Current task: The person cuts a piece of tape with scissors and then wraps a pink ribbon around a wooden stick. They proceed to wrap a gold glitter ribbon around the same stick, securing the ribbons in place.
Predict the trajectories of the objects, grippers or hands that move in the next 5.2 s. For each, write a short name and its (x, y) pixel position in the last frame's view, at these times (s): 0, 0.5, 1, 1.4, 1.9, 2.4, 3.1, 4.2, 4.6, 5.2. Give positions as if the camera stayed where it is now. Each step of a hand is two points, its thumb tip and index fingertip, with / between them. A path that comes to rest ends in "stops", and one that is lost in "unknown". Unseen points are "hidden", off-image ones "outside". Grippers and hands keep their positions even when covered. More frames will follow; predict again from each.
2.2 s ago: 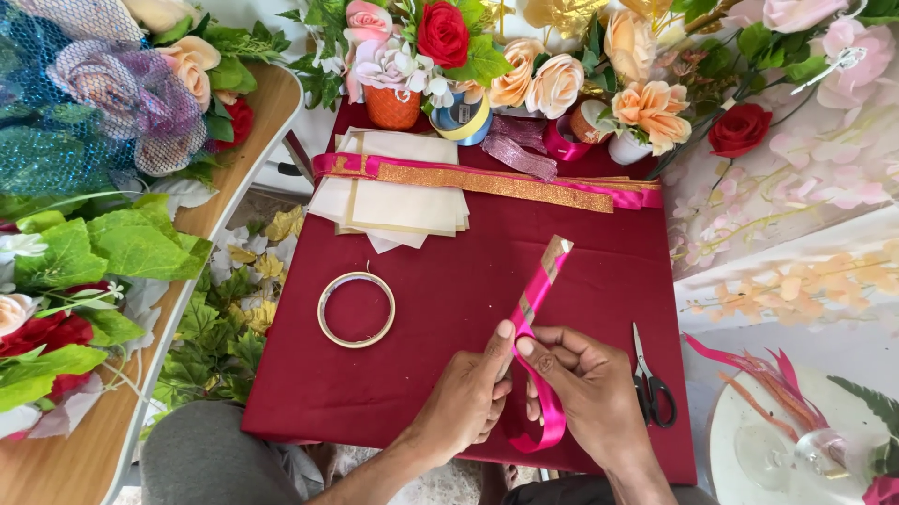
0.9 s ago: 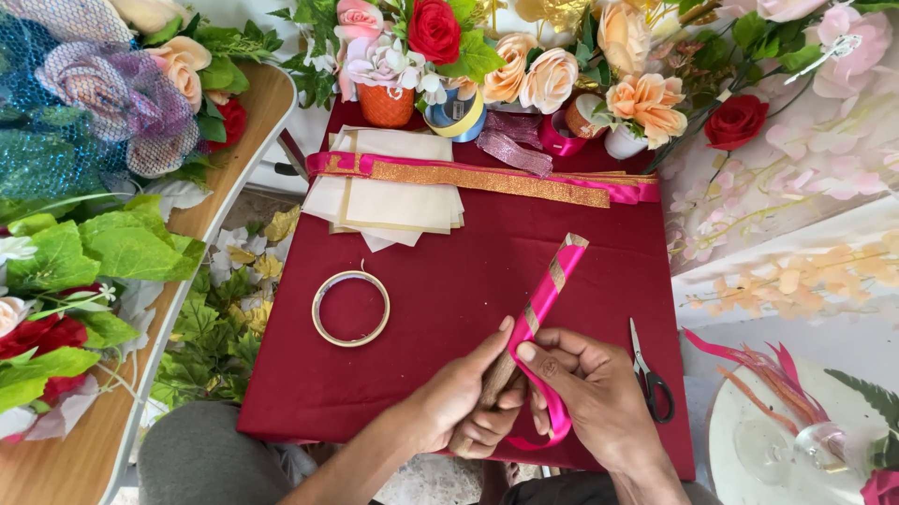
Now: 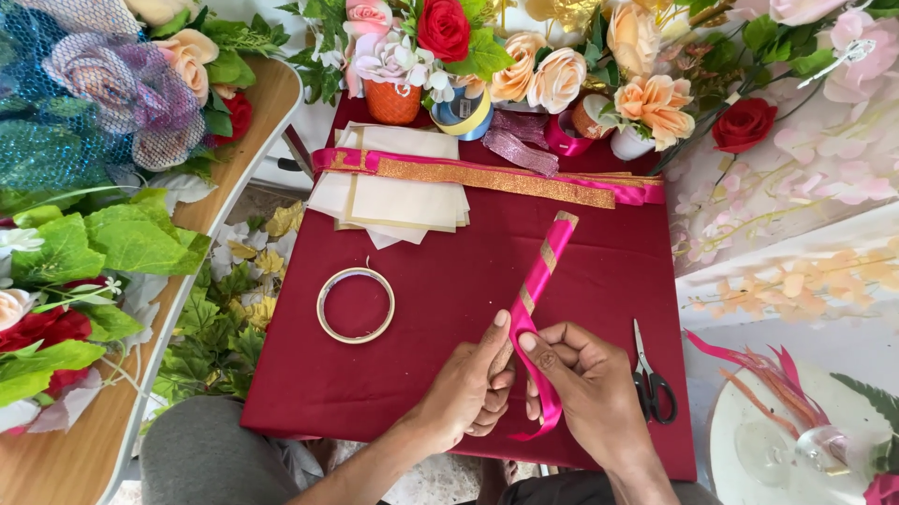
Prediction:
pink satin ribbon: (521, 323) (524, 325) (532, 326) (528, 320) (519, 323) (523, 328) (528, 320) (520, 318) (517, 318) (538, 305)
right hand: (524, 343)/(522, 363) (526, 345)/(524, 363) (529, 343)/(517, 345) (521, 343)/(509, 341) (522, 345)/(518, 363) (522, 353)/(501, 347) (524, 345)/(515, 340) (526, 348)/(524, 369) (521, 346)/(519, 366) (522, 359)/(503, 350)

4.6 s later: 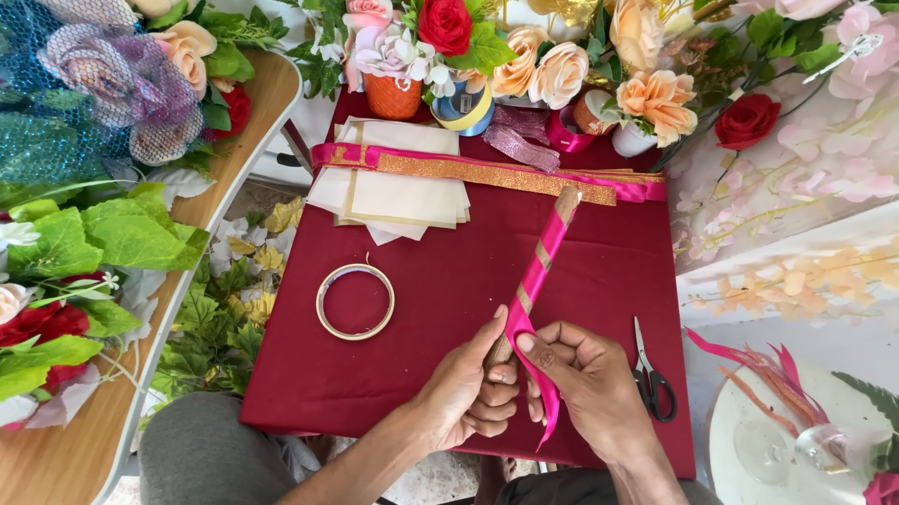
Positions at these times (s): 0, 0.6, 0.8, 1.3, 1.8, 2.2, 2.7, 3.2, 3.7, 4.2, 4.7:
wooden stick: (524, 299) (537, 309) (541, 306) (536, 305) (525, 287) (532, 292) (551, 288) (536, 281) (531, 276) (543, 282) (548, 277)
pink satin ribbon: (518, 316) (540, 303) (547, 295) (543, 293) (527, 285) (533, 290) (549, 291) (533, 288) (528, 283) (539, 293) (541, 292)
left hand: (505, 306)/(489, 373) (511, 317)/(481, 387) (516, 319)/(512, 399) (512, 325)/(506, 402) (503, 303)/(478, 374) (509, 314)/(481, 382) (508, 317)/(513, 388) (503, 322)/(509, 395) (497, 306)/(490, 377) (507, 310)/(485, 383) (503, 319)/(508, 398)
right hand: (522, 343)/(520, 364) (523, 357)/(504, 348) (526, 346)/(518, 339) (521, 344)/(513, 344) (518, 347)/(517, 365) (520, 354)/(520, 364) (524, 344)/(518, 348) (517, 346)/(508, 341) (520, 346)/(517, 364) (522, 356)/(503, 347) (518, 348)/(515, 345)

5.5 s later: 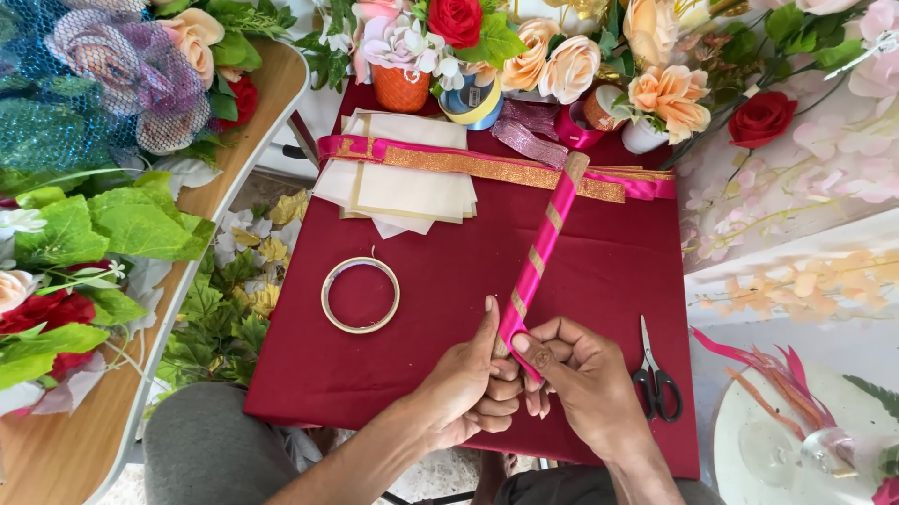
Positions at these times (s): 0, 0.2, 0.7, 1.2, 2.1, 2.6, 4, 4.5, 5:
wooden stick: (532, 269) (543, 273) (525, 285) (485, 270) (463, 277) (447, 296) (433, 300) (430, 299) (426, 310)
pink satin ribbon: (528, 279) (538, 287) (529, 273) (482, 261) (458, 272) (442, 293) (438, 303) (439, 304) (414, 306)
left hand: (496, 296)/(491, 377) (506, 299)/(481, 376) (533, 358)/(519, 359) (505, 334)/(505, 336) (510, 325)/(520, 320) (494, 309)/(503, 323) (500, 315)/(505, 326) (498, 325)/(505, 328) (509, 366)/(503, 331)
right hand: (517, 345)/(516, 357) (521, 353)/(510, 328) (521, 365)/(507, 371) (521, 356)/(513, 336) (538, 320)/(518, 323) (523, 333)/(515, 328) (520, 339)/(523, 331) (521, 341)/(520, 336) (519, 354)/(517, 352)

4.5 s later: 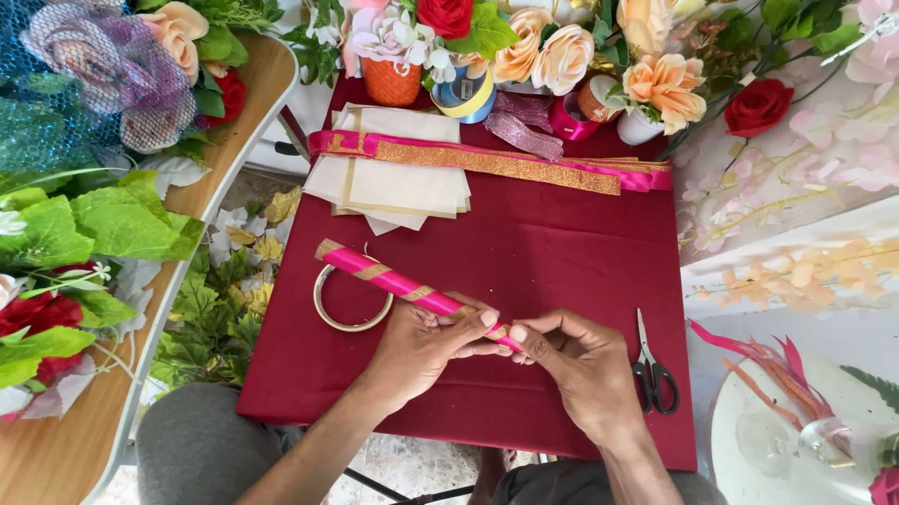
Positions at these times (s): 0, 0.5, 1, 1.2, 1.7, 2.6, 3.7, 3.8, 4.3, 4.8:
wooden stick: (423, 296) (419, 307) (414, 310) (413, 312) (408, 315) (398, 316) (425, 328) (423, 325) (424, 318) (426, 318)
pink satin ribbon: (431, 300) (406, 303) (403, 305) (401, 307) (398, 312) (405, 320) (415, 323) (410, 318) (413, 310) (415, 311)
left hand: (492, 320)/(498, 323) (503, 362)/(497, 326) (502, 359)/(491, 331) (502, 354)/(497, 319) (502, 355)/(492, 334) (426, 351)/(470, 342) (518, 379)/(510, 355) (516, 374)/(508, 352) stops
right hand: (515, 336)/(514, 331) (513, 349)/(512, 348) (512, 348)/(505, 347) (514, 341)/(506, 344) (528, 344)/(517, 327) outside outside (661, 457)/(660, 460) (525, 374)/(524, 378) (525, 379)/(524, 381)

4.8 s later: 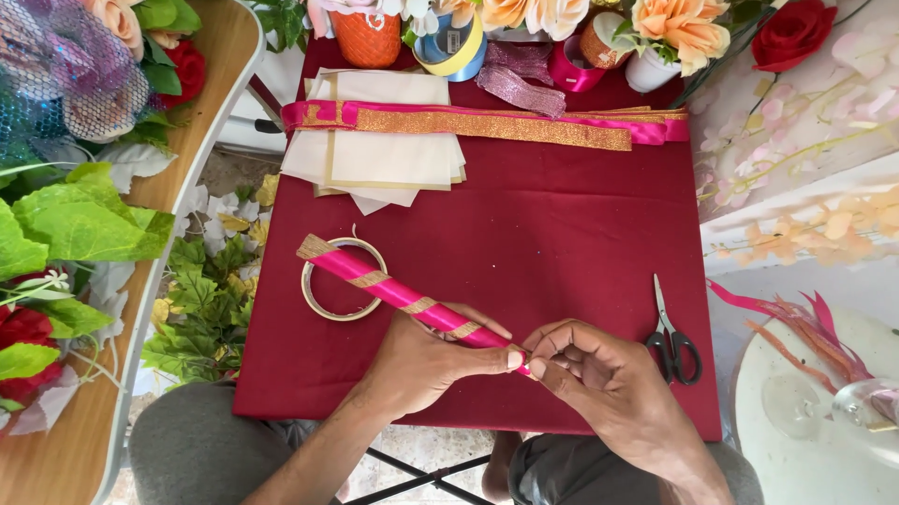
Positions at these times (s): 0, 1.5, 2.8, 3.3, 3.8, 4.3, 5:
wooden stick: (420, 307) (425, 312) (433, 315) (460, 297) (368, 328) (361, 331) (391, 350)
pink satin ribbon: (407, 300) (413, 307) (419, 305) (460, 297) (367, 320) (361, 323) (390, 346)
gold glitter ribbon: (496, 126) (496, 126) (496, 126) (496, 126) (496, 126) (510, 129) (727, 73)
left hand: (520, 362)/(505, 340) (520, 365)/(508, 341) (518, 380)/(511, 356) (373, 246)/(432, 228) (331, 220)/(371, 246) (339, 215)/(379, 249) (389, 243)/(451, 277)
right hand: (532, 367)/(531, 369) (530, 369)/(539, 368) (526, 384)/(527, 386) (528, 389)/(541, 390) (424, 169)/(439, 163) (386, 124)/(391, 122) (724, 98)/(740, 86)

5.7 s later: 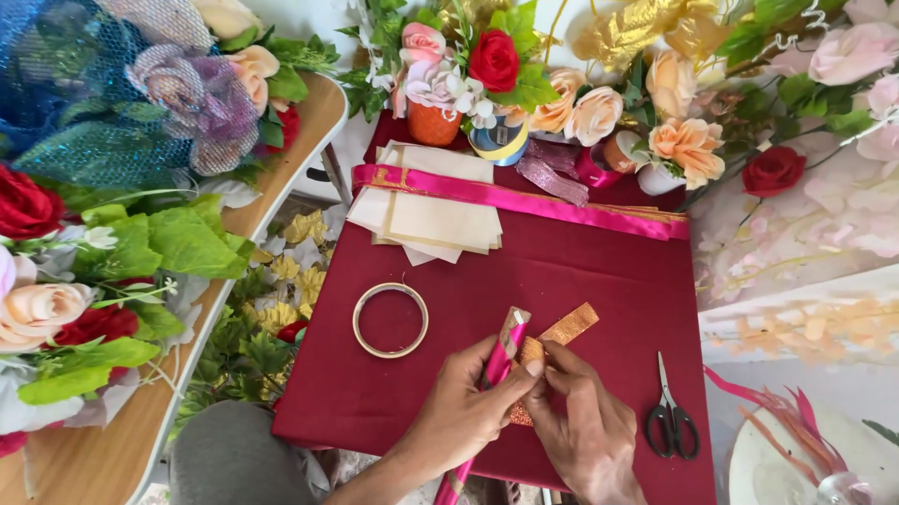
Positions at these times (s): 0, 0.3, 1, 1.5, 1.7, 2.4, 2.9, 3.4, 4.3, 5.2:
wooden stick: (473, 428) (460, 424) (490, 420) (490, 417) (490, 418) (508, 384) (509, 383) (511, 372) (490, 394) (505, 399)
pink satin ribbon: (496, 369) (485, 362) (498, 411) (523, 363) (523, 364) (516, 368) (517, 368) (517, 364) (483, 402) hidden
gold glitter ribbon: (525, 400) (519, 404) (541, 391) (541, 390) (541, 393) (539, 399) (537, 400) (531, 403) (545, 402) (550, 396)
left hand: (541, 365)/(523, 384) (531, 361)/(526, 374) (532, 356)/(531, 388) (536, 362)/(543, 391) (535, 362)/(551, 386) (542, 363)/(557, 365) (543, 365)/(557, 367) (540, 364)/(555, 363) (517, 376)/(518, 366) (525, 393)/(534, 381)
right hand: (533, 365)/(552, 383) (541, 390)/(554, 345) (552, 372)/(556, 366) (551, 361)/(552, 363) (550, 360)/(554, 365) (548, 368)/(553, 368) (547, 366)/(551, 371) (544, 365)/(547, 369) outside outside

